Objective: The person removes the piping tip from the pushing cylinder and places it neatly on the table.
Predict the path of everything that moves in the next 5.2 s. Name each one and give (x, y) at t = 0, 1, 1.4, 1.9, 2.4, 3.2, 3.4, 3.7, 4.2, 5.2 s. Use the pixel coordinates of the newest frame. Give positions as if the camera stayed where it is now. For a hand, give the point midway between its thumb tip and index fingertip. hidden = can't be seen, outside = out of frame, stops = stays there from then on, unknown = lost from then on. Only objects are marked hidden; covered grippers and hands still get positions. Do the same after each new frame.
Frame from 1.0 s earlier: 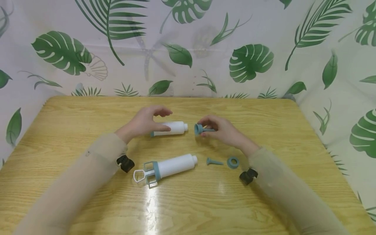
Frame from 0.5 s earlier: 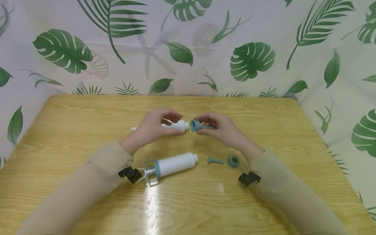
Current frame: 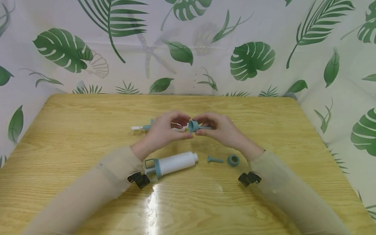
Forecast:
teal piping tip: (203, 127) (200, 127) (197, 129) (190, 130) (190, 131) (190, 126) (192, 125) (194, 123) (197, 113) (205, 110)
teal screw ring cap: (193, 126) (192, 127) (193, 129) (194, 130) (194, 131) (201, 127) (204, 126) (209, 124) (214, 122) (218, 123)
left hand: (198, 126) (197, 128) (197, 128) (197, 130) (197, 130) (194, 128) (195, 127) (197, 123) (200, 116) (208, 113)
right hand: (199, 126) (203, 127) (202, 126) (202, 127) (201, 130) (208, 127) (211, 125) (215, 124) (218, 122) (221, 122)

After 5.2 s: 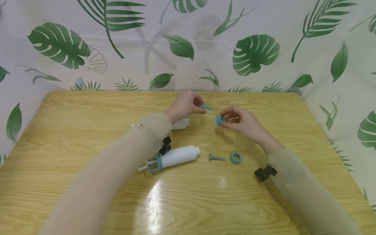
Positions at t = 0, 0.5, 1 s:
teal piping tip: (207, 107) (206, 117) (205, 122)
left hand: (209, 110) (209, 118) (206, 123)

